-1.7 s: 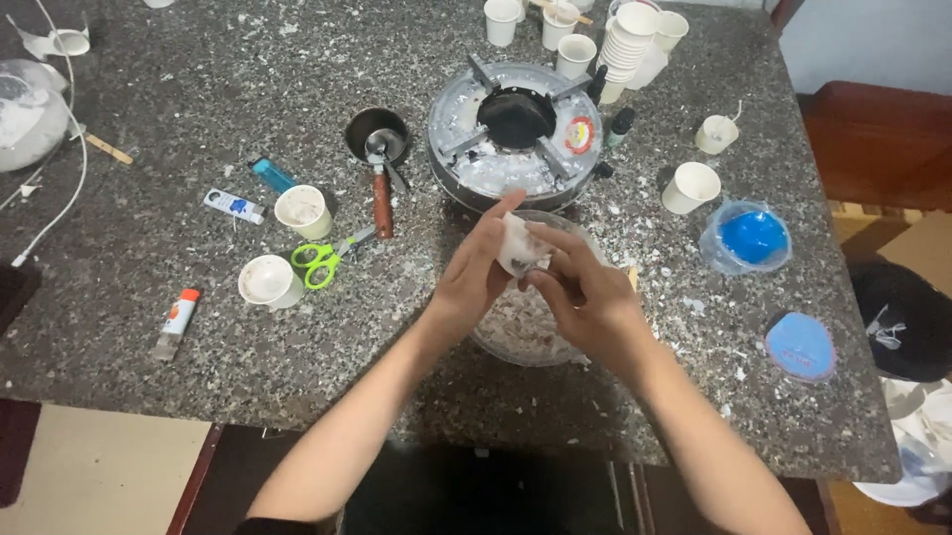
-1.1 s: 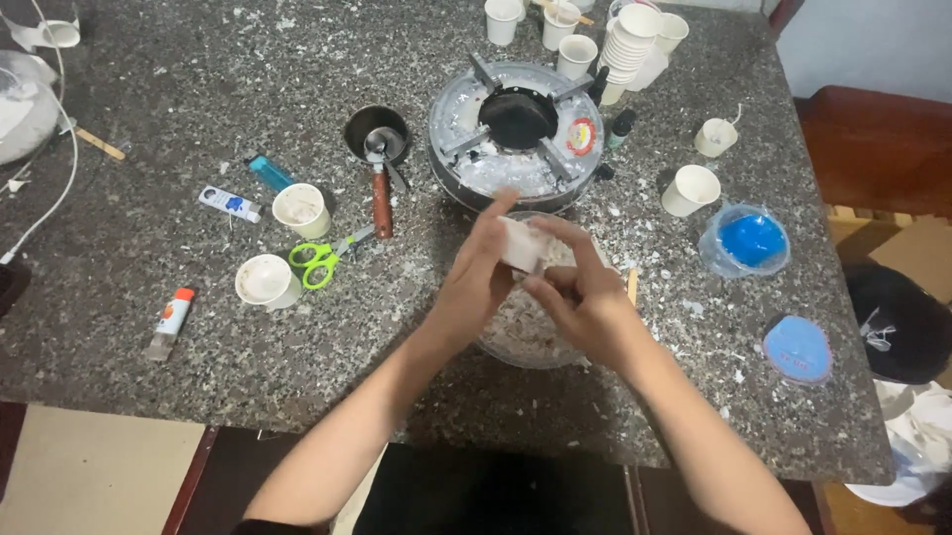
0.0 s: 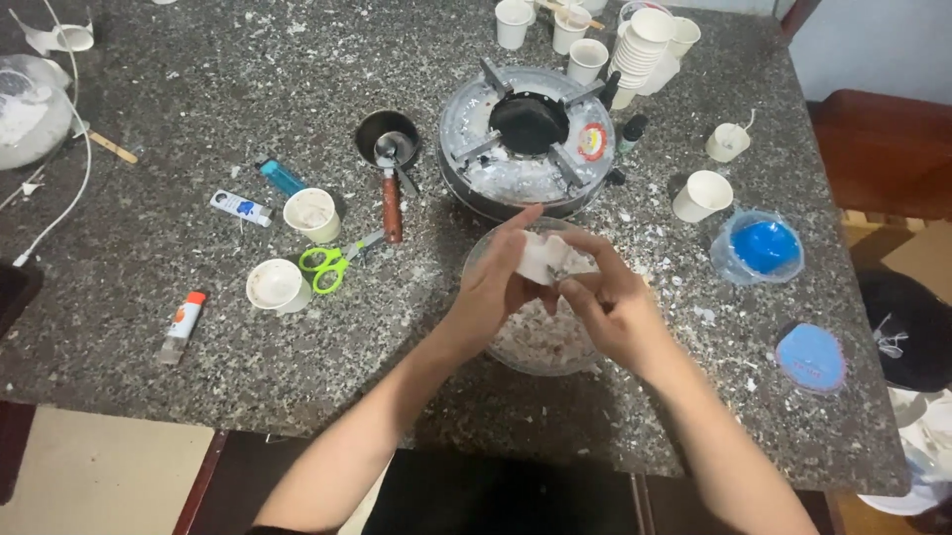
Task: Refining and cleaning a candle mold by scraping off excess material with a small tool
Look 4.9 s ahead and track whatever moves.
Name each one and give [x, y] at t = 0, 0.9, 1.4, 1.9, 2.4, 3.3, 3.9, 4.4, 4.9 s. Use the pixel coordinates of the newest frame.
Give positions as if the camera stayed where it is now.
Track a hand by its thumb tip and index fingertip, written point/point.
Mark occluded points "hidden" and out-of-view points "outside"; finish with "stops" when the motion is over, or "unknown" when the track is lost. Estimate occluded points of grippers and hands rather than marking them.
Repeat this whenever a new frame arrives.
small metal scraping blade: [559, 273] [561, 275] [578, 259] [570, 263] [564, 268] [559, 278] [559, 286] [576, 265] [564, 275]
left hand: [511, 239]/[537, 208] [514, 240]/[541, 211] [523, 246]/[549, 215] [520, 243]/[545, 216] [519, 245]/[548, 214] [519, 242]/[530, 204] [526, 248]/[537, 207] [529, 253]/[530, 208] [515, 246]/[538, 218]
right hand: [561, 282]/[552, 236] [557, 282]/[561, 244] [562, 260]/[566, 251] [559, 279]/[564, 254] [557, 274]/[558, 250] [557, 286]/[561, 259] [560, 294]/[566, 264] [583, 269]/[573, 259] [560, 282]/[559, 258]

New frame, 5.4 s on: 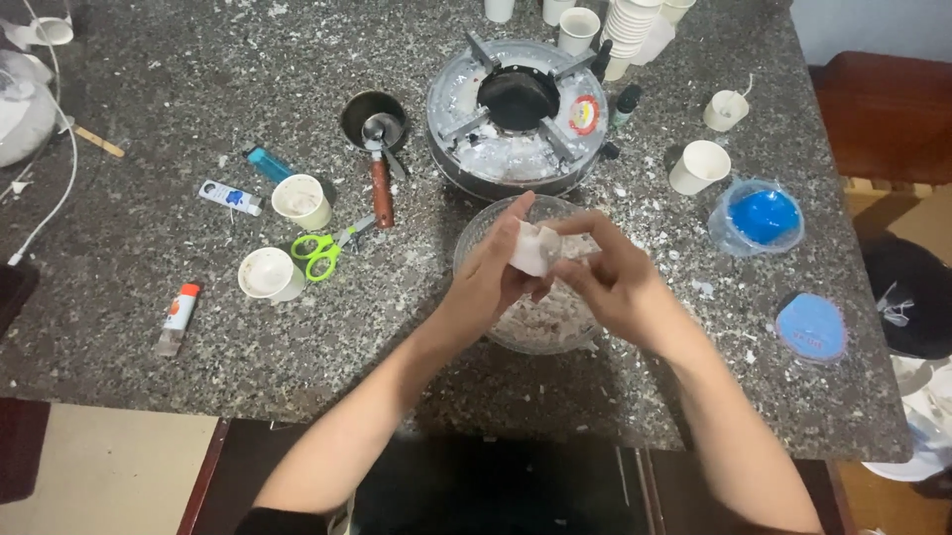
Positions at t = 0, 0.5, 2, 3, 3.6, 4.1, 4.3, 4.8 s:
small white wax candle: [534, 248] [537, 250] [533, 245] [528, 243] [526, 242] [526, 241] [528, 245] [525, 230]
small metal scraping blade: [553, 260] [560, 243] [553, 249] [544, 261] [541, 265] [536, 267] [549, 250] [557, 232]
left hand: [503, 224]/[525, 198] [508, 229]/[527, 193] [502, 230]/[518, 194] [497, 224]/[498, 175] [501, 221]/[510, 172] [488, 218]/[512, 183] [498, 221]/[527, 192] [516, 218]/[545, 232]
right hand: [548, 268]/[546, 239] [571, 258]/[559, 235] [542, 256]/[551, 233] [549, 269]/[560, 237] [541, 274]/[551, 240] [540, 274]/[545, 236] [543, 256]/[547, 231] [555, 237]/[556, 208]

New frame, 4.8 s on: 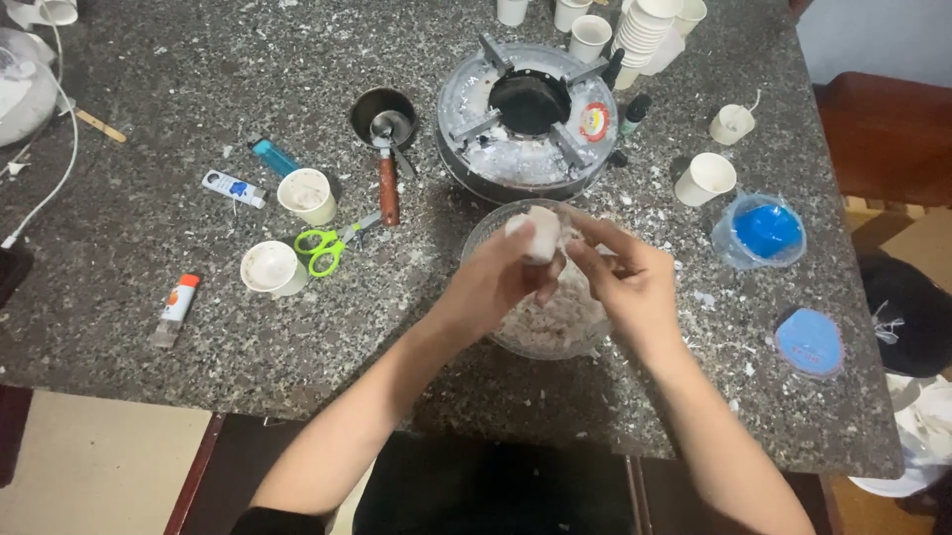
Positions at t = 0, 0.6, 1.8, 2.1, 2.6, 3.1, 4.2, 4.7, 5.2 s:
small metal scraping blade: [571, 238] [552, 264] [572, 242] [552, 264] [563, 250] [554, 263] [558, 254] [565, 243] [553, 254]
left hand: [530, 222]/[558, 238] [525, 218]/[568, 234] [535, 231]/[562, 220] [527, 227]/[553, 216] [532, 232]/[545, 210] [524, 231]/[525, 205] [520, 225]/[531, 195] [516, 229]/[536, 194] [516, 227]/[528, 193]
right hand: [570, 243]/[571, 214] [547, 270]/[550, 228] [587, 256]/[576, 236] [560, 275]/[548, 225] [559, 257]/[553, 237] [541, 275]/[545, 241] [567, 263]/[559, 231] [571, 255]/[562, 241] [555, 273]/[560, 246]

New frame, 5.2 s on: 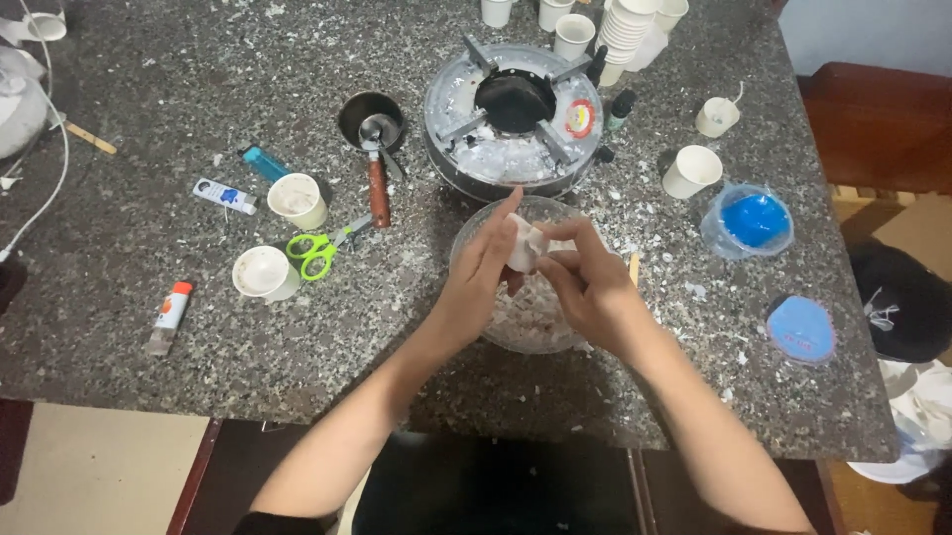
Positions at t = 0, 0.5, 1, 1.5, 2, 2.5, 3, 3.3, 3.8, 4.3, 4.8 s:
small white wax candle: [522, 244] [527, 237] [528, 244] [520, 238] [506, 236] [510, 218] [519, 219] [529, 230] [528, 240] [529, 237] [528, 230]
small metal scraping blade: [540, 254] [558, 246] [562, 238] [546, 244] [541, 218] [545, 216] [549, 231] [536, 259] [550, 234] [537, 254] [545, 246]
left hand: [500, 229]/[513, 195] [527, 243]/[521, 184] [524, 251]/[520, 198] [507, 230]/[518, 199] [484, 207]/[529, 208] [498, 195]/[526, 183] [501, 198]/[534, 189] [511, 208]/[547, 192] [512, 214]/[551, 204] [514, 213]/[556, 216] [518, 212]/[549, 215]
right hand: [542, 273]/[546, 246] [558, 256]/[550, 227] [568, 249]/[561, 244] [552, 260]/[549, 234] [551, 256]/[555, 223] [557, 235]/[535, 224] [555, 242]/[538, 201] [535, 271]/[530, 207] [558, 254]/[555, 234] [532, 269]/[542, 237] [545, 250]/[542, 223]

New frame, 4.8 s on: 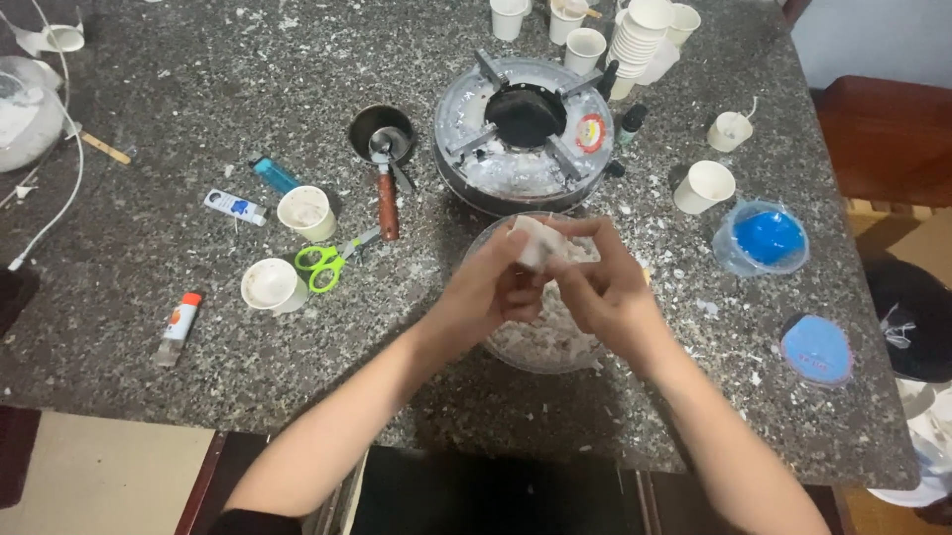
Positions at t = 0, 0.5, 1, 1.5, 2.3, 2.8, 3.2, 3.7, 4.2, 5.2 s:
small metal scraping blade: [553, 260] [583, 242] [549, 263] [570, 244] [549, 268] [549, 258] [560, 247] [550, 261] [560, 260] [561, 252]
left hand: [527, 226]/[558, 228] [518, 219]/[556, 235] [523, 238]/[551, 240] [537, 250]/[553, 252] [529, 251]/[548, 234] [532, 257]/[538, 234] [546, 269]/[532, 228] [513, 235]/[516, 231] [524, 246]/[530, 248] [526, 254]/[517, 244]
right hand: [554, 264]/[551, 236] [578, 259]/[578, 227] [550, 270]/[548, 232] [578, 254]/[564, 243] [558, 282]/[550, 243] [553, 267]/[547, 235] [567, 248]/[545, 230] [552, 270]/[541, 230] [553, 271]/[545, 251] [569, 260]/[557, 249]

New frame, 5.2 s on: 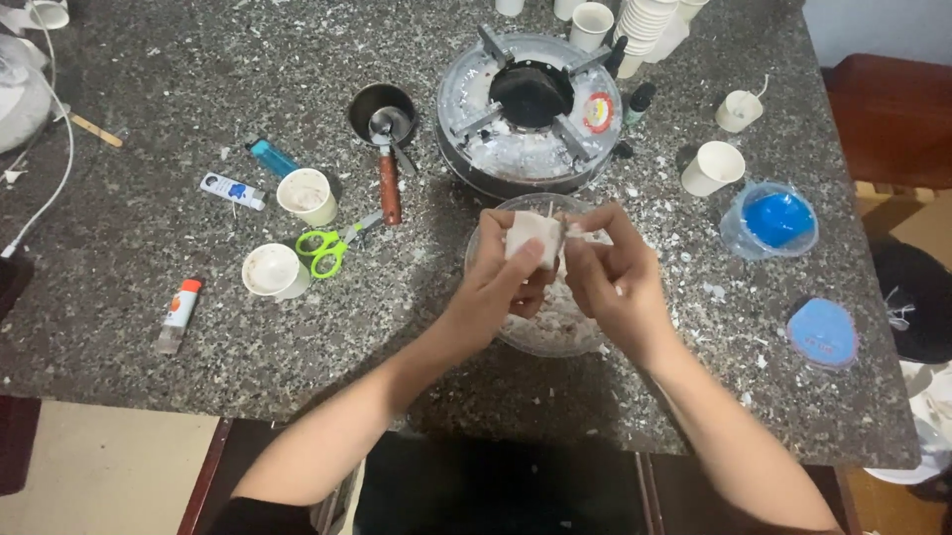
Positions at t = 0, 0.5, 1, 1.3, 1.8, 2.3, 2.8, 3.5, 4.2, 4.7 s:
small white wax candle: [534, 241] [536, 241] [533, 238] [533, 244] [534, 244] [528, 237] [531, 240] [512, 219] [529, 206] [525, 221]
small metal scraping blade: [570, 236] [556, 253] [557, 255] [554, 249] [555, 247] [550, 262] [554, 237] [600, 171] [562, 213] [542, 235]
left hand: [533, 239]/[524, 228] [526, 215]/[549, 259] [521, 222]/[526, 227] [528, 237]/[524, 229] [527, 232]/[525, 229] [522, 230]/[523, 221] [518, 225]/[523, 229] [507, 211]/[520, 217] [515, 197]/[532, 161] [503, 205]/[525, 197]
right hand: [577, 244]/[565, 233] [562, 265]/[565, 238] [563, 259]/[557, 226] [565, 261]/[563, 233] [562, 263]/[561, 242] [553, 269]/[551, 232] [560, 251]/[551, 233] [593, 194]/[547, 188] [628, 187]/[597, 158] [547, 244]/[545, 203]

